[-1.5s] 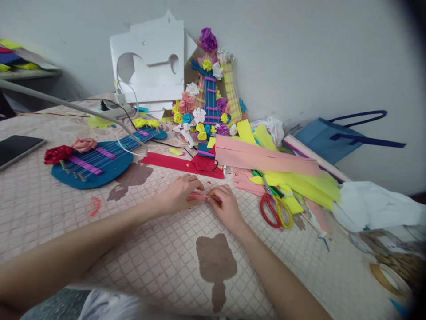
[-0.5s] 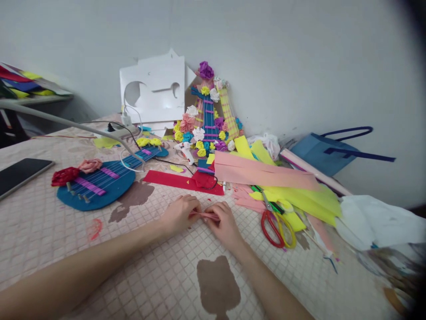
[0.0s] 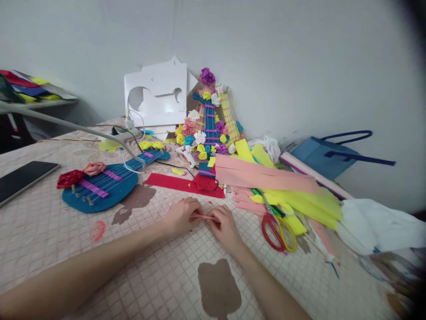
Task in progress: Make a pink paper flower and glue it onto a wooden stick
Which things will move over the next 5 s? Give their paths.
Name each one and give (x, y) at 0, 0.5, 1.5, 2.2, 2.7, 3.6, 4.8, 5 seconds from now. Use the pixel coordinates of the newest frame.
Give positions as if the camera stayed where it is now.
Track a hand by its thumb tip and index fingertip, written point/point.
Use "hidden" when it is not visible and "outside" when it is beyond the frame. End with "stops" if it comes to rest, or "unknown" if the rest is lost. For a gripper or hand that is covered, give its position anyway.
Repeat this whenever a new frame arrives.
pleated pink paper: (204, 217) (205, 217) (204, 197) (206, 202) (203, 199) (206, 207) stops
small white thread spool: hidden hidden hidden (252, 196) (222, 208) (219, 217) stops
left hand: (200, 217)/(201, 218) (201, 218)/(202, 220) (204, 202)/(198, 205) (202, 205)/(200, 207) (203, 207)/(209, 202) (204, 213)/(210, 208) (207, 216)/(211, 215) (207, 212)/(208, 212)
right hand: (207, 219)/(207, 221) (208, 219)/(208, 223) (288, 214)/(288, 213) (261, 203)/(255, 196) (231, 213)/(227, 211) (227, 217)/(223, 212) (231, 217)/(232, 220) (229, 220)/(230, 223)

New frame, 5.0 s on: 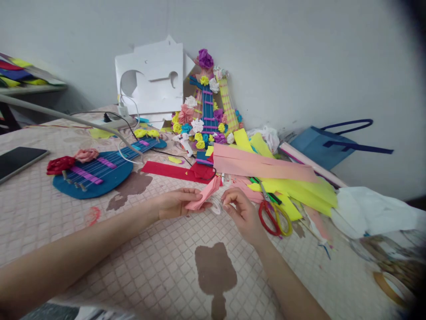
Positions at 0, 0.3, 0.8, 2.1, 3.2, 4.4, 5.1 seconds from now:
small white thread spool: (216, 205) (207, 221) (208, 213) (207, 220) (208, 221) (201, 200) (202, 206)
left hand: (203, 198)/(205, 198) (203, 197)/(202, 197) (203, 201)/(207, 203) (208, 205)/(207, 207) (208, 204)/(205, 208) (200, 189)/(199, 193) (201, 189)/(197, 195)
right hand: (226, 204)/(227, 207) (216, 210)/(213, 213) (211, 202)/(210, 206) (212, 202)/(211, 200) (213, 204)/(209, 197) (201, 204)/(202, 193) (206, 204)/(206, 188)

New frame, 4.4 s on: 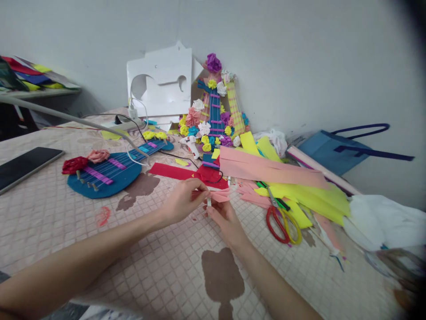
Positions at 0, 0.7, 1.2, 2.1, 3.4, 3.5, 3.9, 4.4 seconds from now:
pleated pink paper: (212, 195) (213, 194) (213, 202) (206, 208) (211, 195) (211, 195) (210, 194) (208, 193)
small white thread spool: (209, 204) (210, 210) (211, 218) (210, 221) (207, 205) stops
left hand: (208, 192)/(207, 196) (209, 192)/(204, 198) (210, 201)/(206, 206) (211, 203)/(206, 208) (202, 197)/(208, 198) stops
right hand: (209, 207)/(209, 196) (214, 208)/(214, 191) (215, 204)/(220, 191) (217, 211)/(208, 210) (218, 208)/(217, 205) (209, 212)/(210, 208) (206, 216)/(207, 215) (209, 214)/(208, 212)

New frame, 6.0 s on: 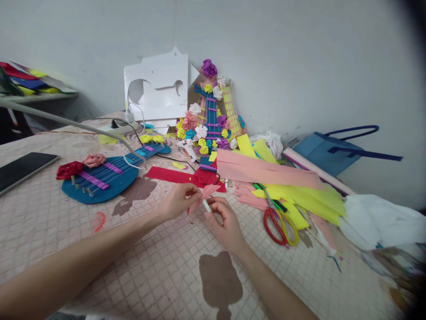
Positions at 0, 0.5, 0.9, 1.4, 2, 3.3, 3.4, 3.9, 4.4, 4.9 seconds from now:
pleated pink paper: (203, 196) (203, 196) (209, 210) (210, 207) (205, 204) (210, 207) (209, 208) (210, 207) (207, 193) (205, 192)
small white thread spool: (206, 205) (210, 206) (215, 225) (211, 223) (208, 212) hidden hidden hidden (206, 204) (207, 204)
left hand: (202, 194)/(201, 199) (202, 191)/(197, 198) (212, 206)/(207, 212) (213, 208)/(205, 213) (211, 204)/(202, 210) (209, 204)/(206, 202) (210, 208)/(209, 207) (208, 207)/(207, 208) (205, 194)/(203, 198) (204, 192)/(203, 196)
right hand: (208, 214)/(208, 216) (210, 211)/(210, 209) (211, 211)/(208, 203) (212, 208)/(210, 207) (206, 219)/(205, 205) (216, 209)/(211, 209) (216, 209)/(211, 208) (215, 209)/(210, 209) (208, 212)/(208, 209) (208, 213)/(209, 213)

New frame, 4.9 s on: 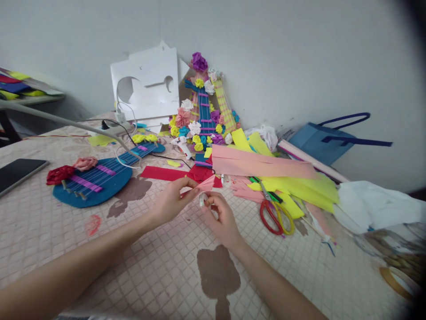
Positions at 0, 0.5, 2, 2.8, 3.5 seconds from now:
pleated pink paper: (200, 188) (196, 194) (201, 200) (199, 194) (201, 191)
left hand: (198, 189)/(197, 193) (199, 193)/(194, 195) (201, 200)/(203, 194) (203, 196)/(199, 193) (198, 192)/(194, 194)

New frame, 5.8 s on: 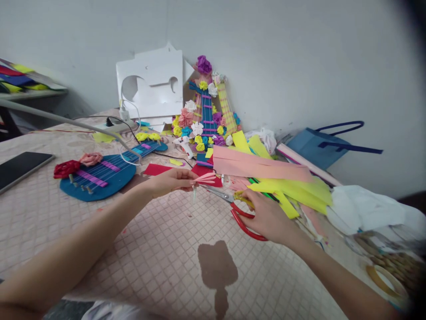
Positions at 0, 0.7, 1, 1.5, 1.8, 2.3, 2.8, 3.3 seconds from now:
pleated pink paper: (199, 180) (201, 186) (202, 190) (202, 189) (202, 187) (202, 190) (203, 189) (204, 187)
small white thread spool: (194, 193) (195, 202) (196, 206) (197, 207) (197, 204) (197, 205) (203, 201) (206, 199)
red and yellow scissors: (235, 204) (231, 204) (231, 205) (240, 211) (244, 207) stops
left hand: (196, 185)/(199, 183) (198, 191)/(201, 188) (199, 194)/(202, 190) (200, 194)/(202, 191) (201, 192)/(202, 191) (201, 199)/(202, 191) (201, 198)/(202, 189) (201, 194)/(203, 187)
right hand: (238, 212)/(239, 199) (232, 209)/(235, 199) (234, 210)/(238, 202) (242, 216)/(245, 208) (246, 209)/(245, 202) (196, 202)/(198, 204) (197, 200)/(200, 205) (200, 199)/(204, 203)

